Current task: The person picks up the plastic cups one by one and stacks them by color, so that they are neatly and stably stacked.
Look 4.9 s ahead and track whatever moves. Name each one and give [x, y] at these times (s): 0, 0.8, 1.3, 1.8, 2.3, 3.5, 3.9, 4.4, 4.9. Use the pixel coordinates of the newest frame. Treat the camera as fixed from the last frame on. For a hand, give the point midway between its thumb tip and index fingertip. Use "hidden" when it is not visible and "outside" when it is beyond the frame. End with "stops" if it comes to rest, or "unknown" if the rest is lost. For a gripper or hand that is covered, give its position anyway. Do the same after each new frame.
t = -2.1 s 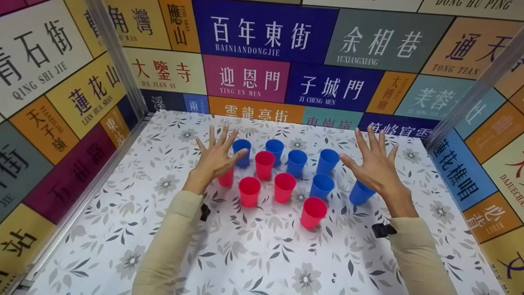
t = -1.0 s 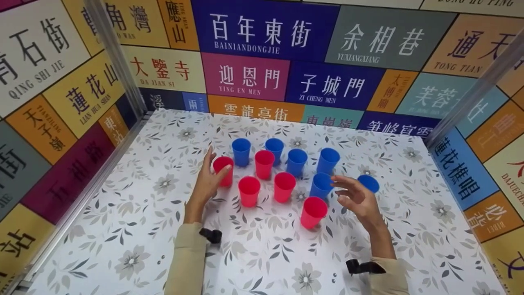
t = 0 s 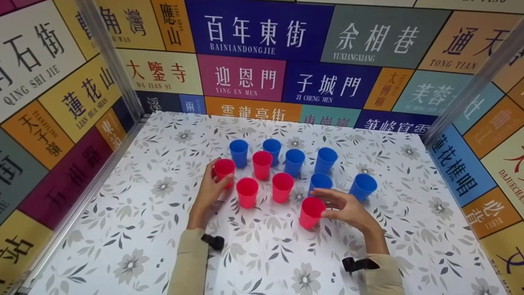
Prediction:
red plastic cup: [311, 212] [311, 213] [311, 208] [306, 204] [300, 196] [244, 154] [231, 150] [223, 153] [225, 160]
right hand: [323, 199] [315, 205] [315, 199] [310, 193] [306, 183] [247, 142] [233, 136] [226, 139] [229, 147]

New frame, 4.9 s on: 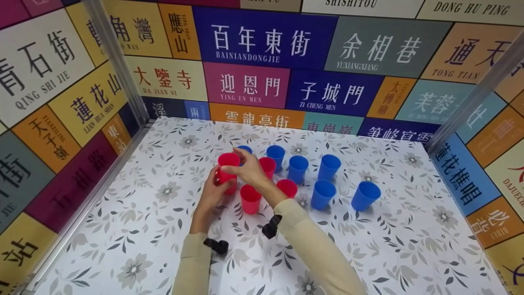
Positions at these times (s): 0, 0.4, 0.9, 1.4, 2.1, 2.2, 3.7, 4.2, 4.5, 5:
red plastic cup: [287, 188] [287, 188] [287, 188] [287, 188] [287, 188] [287, 188] [283, 188] [280, 176] [269, 170] [245, 162]
right hand: [233, 153] [243, 152] [265, 151] [288, 164] [292, 174] [292, 174] [287, 178] [282, 164] [270, 158] [245, 150]

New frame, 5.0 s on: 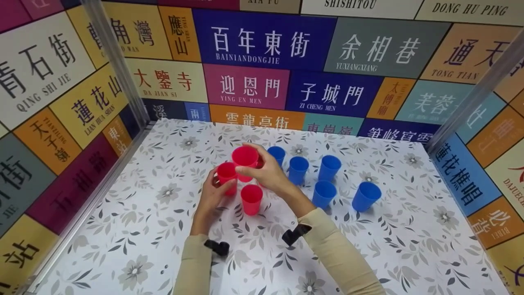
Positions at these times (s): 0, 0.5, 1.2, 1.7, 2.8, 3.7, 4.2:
red plastic cup: [245, 162] [230, 157] [228, 157] [227, 170] stops
right hand: [246, 151] [230, 146] [229, 145] [233, 150] [250, 180] [255, 191] [252, 188]

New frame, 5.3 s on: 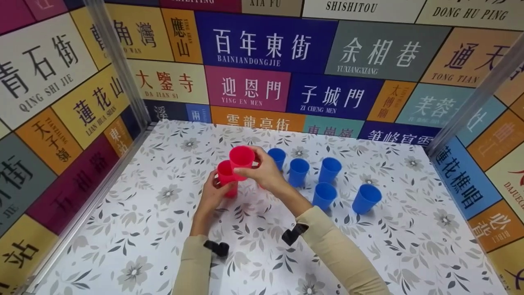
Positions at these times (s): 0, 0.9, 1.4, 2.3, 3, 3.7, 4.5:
red plastic cup: [242, 162] [233, 153] [228, 168] stops
right hand: [244, 154] [235, 144] [232, 150] [251, 154] [266, 159] [270, 164] [270, 168]

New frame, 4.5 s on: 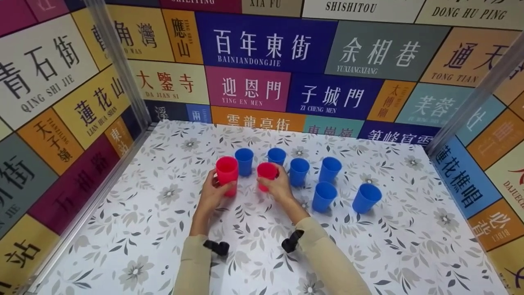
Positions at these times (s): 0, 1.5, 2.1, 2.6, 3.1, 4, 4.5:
red plastic cup: [229, 188] [224, 191] [223, 191] [223, 191] [223, 191] [222, 190] [218, 188]
red plastic cup: [266, 175] [244, 153] [227, 147] [223, 154] [219, 165] [219, 164] [214, 162]
left hand: [234, 171] [229, 173] [229, 175] [229, 174] [229, 173] [228, 171] [221, 170]
right hand: [270, 167] [247, 140] [229, 137] [226, 144] [235, 145] [332, 147] [377, 157]

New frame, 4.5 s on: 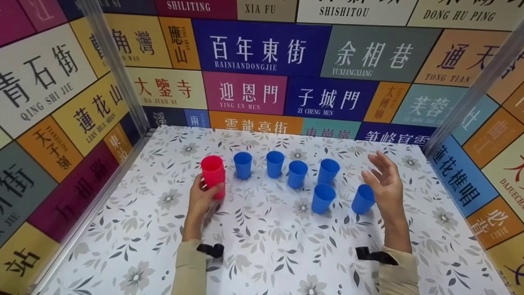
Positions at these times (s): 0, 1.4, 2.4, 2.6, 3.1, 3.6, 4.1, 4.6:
left hand: [220, 174] [217, 174] [206, 153] [217, 154] [251, 163] [254, 164] [249, 158] [247, 155]
right hand: [374, 157] [369, 183] [367, 183] [367, 183] [367, 184] [368, 184] stops

